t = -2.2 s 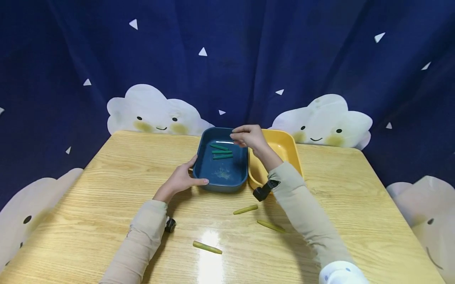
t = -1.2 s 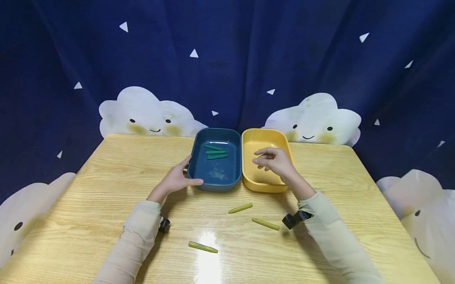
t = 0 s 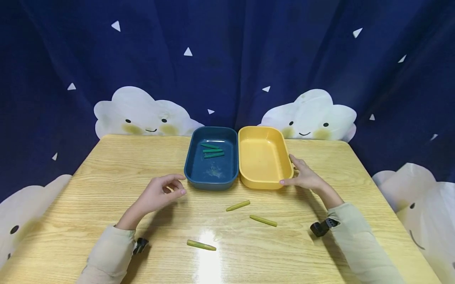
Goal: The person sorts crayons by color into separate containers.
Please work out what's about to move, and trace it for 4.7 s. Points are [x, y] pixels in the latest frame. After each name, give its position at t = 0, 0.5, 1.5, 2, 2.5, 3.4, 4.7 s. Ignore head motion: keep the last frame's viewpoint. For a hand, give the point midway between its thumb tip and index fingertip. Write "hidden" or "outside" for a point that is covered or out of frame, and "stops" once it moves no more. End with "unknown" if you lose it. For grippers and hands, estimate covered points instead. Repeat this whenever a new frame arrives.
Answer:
yellow crayon: [201, 245] [201, 245] [202, 246] [211, 224] [220, 192] [246, 149] [270, 124]
left hand: [188, 185] [198, 216] [195, 243] [202, 225] [213, 194] [238, 151] [264, 125]

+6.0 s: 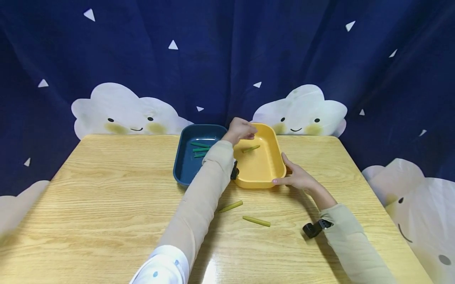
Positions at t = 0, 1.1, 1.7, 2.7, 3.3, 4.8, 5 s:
yellow crayon: [231, 207] [231, 207] [231, 207] [231, 207] [235, 209] [254, 143] [257, 137]
left hand: [258, 131] [252, 154] [238, 176] [229, 211] [231, 209] [249, 142] [252, 135]

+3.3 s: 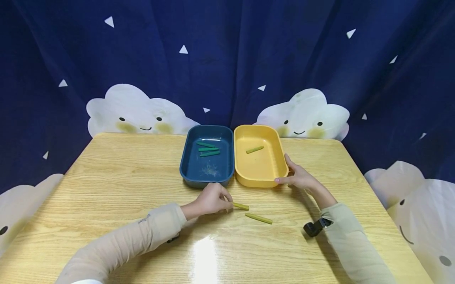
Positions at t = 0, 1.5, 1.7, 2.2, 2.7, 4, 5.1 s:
yellow crayon: [238, 205] [258, 142] [261, 136] [263, 126] [260, 125] [249, 148] [249, 148]
left hand: [235, 205] [253, 141] [256, 135] [259, 125] [256, 126] [255, 131] [261, 147]

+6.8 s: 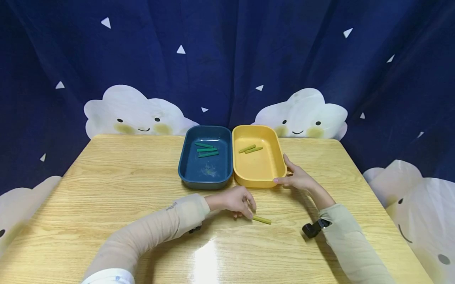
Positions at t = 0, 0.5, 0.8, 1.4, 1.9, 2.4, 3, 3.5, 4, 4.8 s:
yellow crayon: [259, 219] [259, 219] [261, 218] [265, 180] [265, 155] [267, 136] [266, 131] [264, 137] [260, 143] [256, 157]
left hand: [256, 215] [252, 218] [253, 216] [258, 179] [259, 151] [263, 133] [264, 127] [264, 131] [262, 138] [265, 129]

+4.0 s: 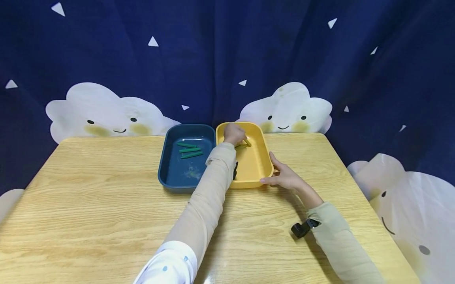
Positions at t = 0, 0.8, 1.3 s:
yellow crayon: [245, 141] [241, 157] [241, 157]
left hand: [248, 136] [250, 127] [245, 130]

